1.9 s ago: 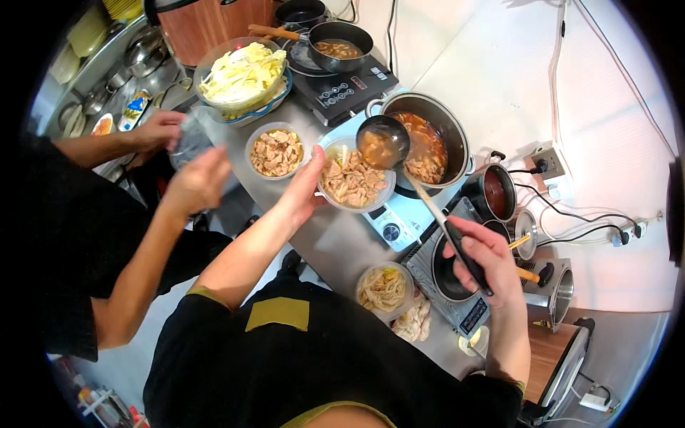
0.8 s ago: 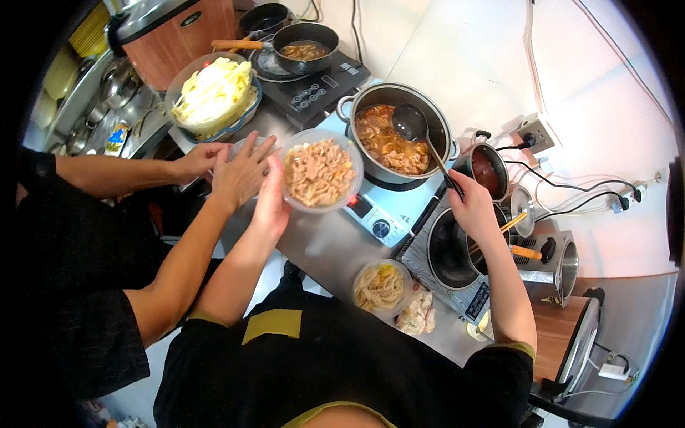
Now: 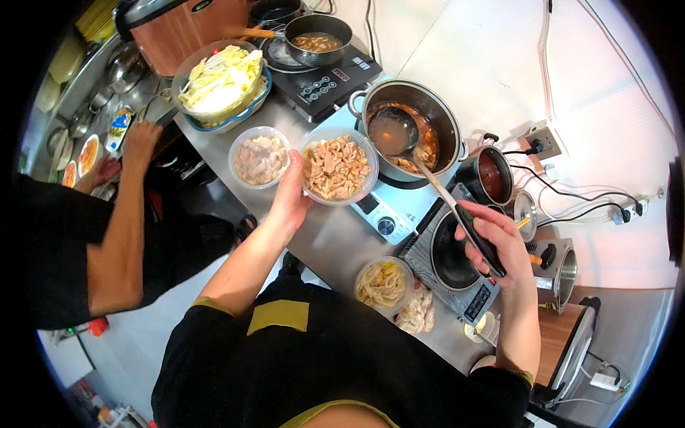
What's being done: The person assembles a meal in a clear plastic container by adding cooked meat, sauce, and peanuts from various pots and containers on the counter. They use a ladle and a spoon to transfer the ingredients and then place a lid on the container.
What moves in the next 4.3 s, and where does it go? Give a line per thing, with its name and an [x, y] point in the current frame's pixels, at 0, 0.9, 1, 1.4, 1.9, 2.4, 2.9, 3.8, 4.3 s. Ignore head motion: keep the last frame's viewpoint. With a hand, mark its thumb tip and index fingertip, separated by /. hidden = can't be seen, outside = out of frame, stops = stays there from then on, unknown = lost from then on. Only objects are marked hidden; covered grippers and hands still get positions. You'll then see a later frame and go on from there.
clear plastic container of meat: [336, 167] [339, 170] [332, 172] [318, 208] [276, 329] [209, 400] [221, 396] [317, 260] [300, 216]
large ladle with black handle: [432, 182] [441, 147] [432, 150] [438, 161] stops
left hand: [291, 150]/[313, 154] [290, 152]/[315, 155] [280, 157]/[306, 158] [263, 201]/[295, 189] [234, 342]/[258, 317] [192, 409]/[200, 386] [192, 406]/[209, 384] [266, 265]/[299, 246] [247, 206]/[279, 201]
right hand: [481, 221]/[462, 205] [456, 202]/[456, 174] [448, 199]/[449, 169] [434, 308]/[444, 313] [426, 307]/[430, 295] [315, 341]/[320, 328] [328, 387]/[329, 382] [441, 313]/[441, 304] [535, 177]/[548, 173]

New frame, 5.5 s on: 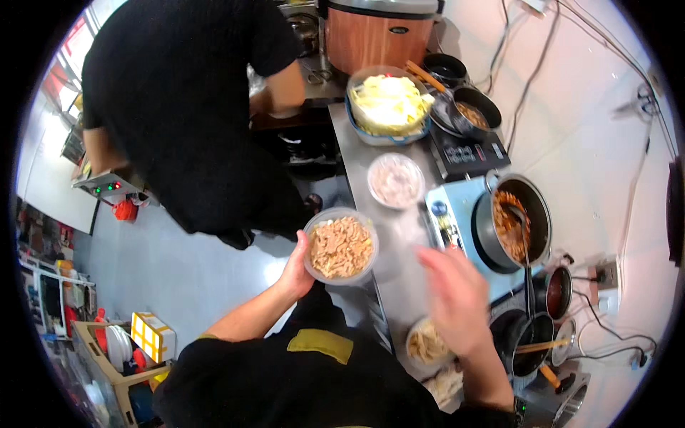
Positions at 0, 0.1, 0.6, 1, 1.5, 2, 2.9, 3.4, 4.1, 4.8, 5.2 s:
clear plastic container of meat: [340, 246] [330, 235] [295, 203] [297, 216] [353, 251] [348, 286] [352, 287] [366, 290] [385, 268] [383, 265] [374, 264]
scissors with gold handles: [318, 75] [318, 75] [316, 72] [299, 93] [445, 228] [411, 192] [428, 255] [348, 348] [382, 331] [400, 311] [382, 309]
left hand: [300, 227]/[330, 227] [289, 219]/[319, 220] [263, 193]/[291, 202] [265, 203]/[287, 212] [316, 230]/[348, 237] [308, 273]/[337, 273] [309, 275]/[342, 270] [326, 257]/[362, 265] [345, 241]/[376, 243] [343, 239]/[373, 239] [335, 237]/[364, 240]
right hand: [454, 285]/[449, 268] [402, 234]/[386, 214] [321, 83]/[324, 79] [294, 99]/[301, 100] [421, 254]/[439, 230] [413, 189]/[426, 185] [436, 261]/[444, 240] [405, 350]/[402, 331] [429, 334]/[427, 316] [443, 315]/[439, 297] [424, 312]/[421, 293]

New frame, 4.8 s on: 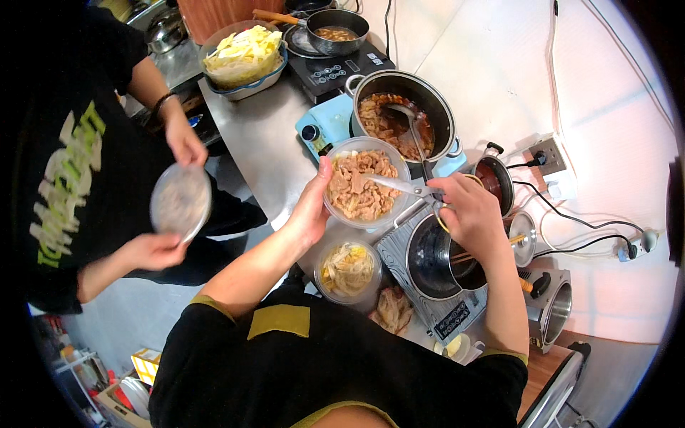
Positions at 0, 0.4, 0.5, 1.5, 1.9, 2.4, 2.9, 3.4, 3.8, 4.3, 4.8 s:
clear plastic container of meat: [364, 183] [355, 184] [354, 183] [329, 193] [324, 194] [328, 193] [331, 174] [323, 181] [316, 184] [328, 151] [310, 151]
scissors with gold handles: [420, 192] [401, 194] [405, 186] [365, 210] [352, 253] [372, 181] [365, 190] [368, 197] [364, 184] [405, 137] [383, 130]
left hand: [320, 158]/[343, 164] [310, 158]/[335, 166] [309, 156]/[334, 165] [281, 168]/[314, 175] [274, 170]/[308, 176] [282, 161]/[316, 174] [288, 142]/[318, 157] [276, 149]/[309, 161] [270, 152]/[304, 164] [283, 131]/[312, 140] unknown
right hand: [446, 208]/[439, 186] [427, 211]/[420, 188] [431, 204]/[424, 181] [387, 247]/[398, 221] [388, 283]/[397, 253] [396, 219]/[399, 190] [397, 236]/[401, 207] [397, 243]/[401, 214] [393, 227]/[399, 203] [420, 182]/[429, 158] [415, 168]/[415, 146]

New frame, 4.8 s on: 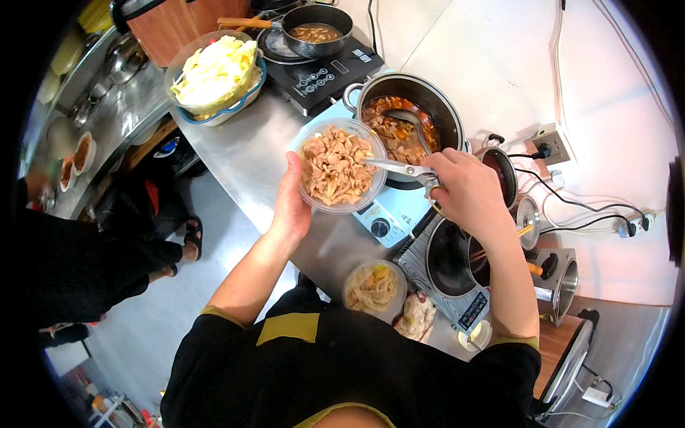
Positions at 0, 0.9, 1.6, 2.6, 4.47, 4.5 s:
clear plastic container of meat: [321, 177] [287, 182] [320, 211] [343, 247] [466, 209] [468, 210]
large ladle with black handle: [421, 137] [421, 137] [421, 137] [469, 186] [561, 264] [560, 269]
scissors with gold handles: [412, 171] [392, 276] [423, 326] [437, 330] stops
right hand: [440, 191]/[438, 170] [402, 296]/[409, 279] [422, 342]/[431, 329] [460, 224]/[473, 194] [562, 271]/[549, 262] [561, 275]/[547, 265]

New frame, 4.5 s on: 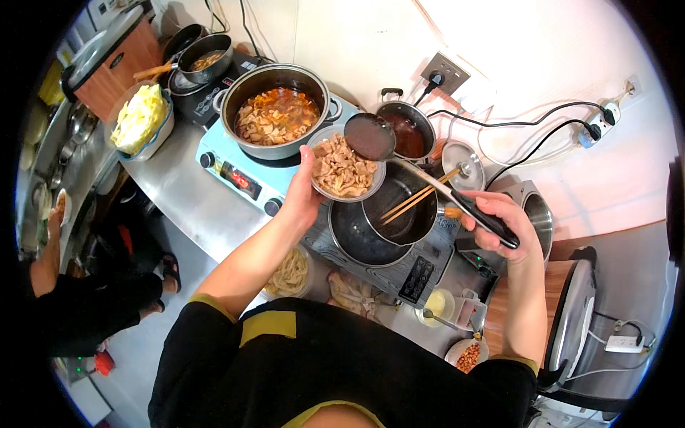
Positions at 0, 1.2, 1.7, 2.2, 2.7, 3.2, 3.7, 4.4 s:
clear plastic container of meat: [346, 164] [340, 184] [335, 179] [308, 190] [310, 188] [314, 186] [256, 179] [227, 203]
large ladle with black handle: [428, 179] [413, 213] [403, 208] [428, 152] [436, 158] [412, 180] [316, 189] [281, 110]
left hand: [301, 146]/[328, 152] [289, 165]/[323, 166] [285, 159]/[321, 163] [258, 173]/[295, 175] unknown
right hand: [484, 200]/[460, 194] [449, 266]/[439, 237] [445, 274]/[438, 239] [433, 173]/[437, 164] [453, 166]/[448, 171] [467, 213]/[444, 202] [370, 238]/[354, 213] [292, 154]/[296, 135]

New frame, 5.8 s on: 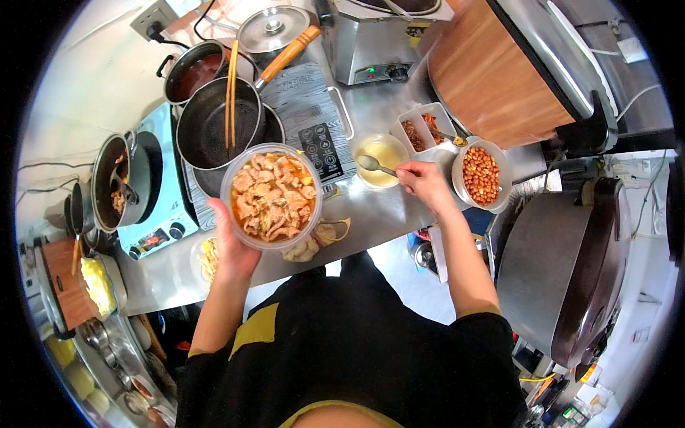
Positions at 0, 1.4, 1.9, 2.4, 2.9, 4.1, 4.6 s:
clear plastic container of meat: [272, 197] [326, 146] [369, 140] [346, 136] [321, 137] [335, 141] [325, 110]
small steel spoon: [380, 168] [397, 160] stops
small spoon with gold-tipped handle: [447, 136] [443, 136] [444, 123] [439, 135] [431, 142] [436, 135] [436, 135]
left hand: [209, 200]/[253, 181] [266, 134]/[309, 128] [313, 118]/[350, 121] [286, 121]/[327, 120] [259, 128]/[301, 120] [265, 136]/[312, 123] [253, 110]/[302, 94]
right hand: [397, 173]/[395, 174] [451, 138]/[452, 140] [472, 135]/[467, 142] [444, 142]/[447, 141] [443, 143]/[444, 146] [398, 33]/[397, 9] outside

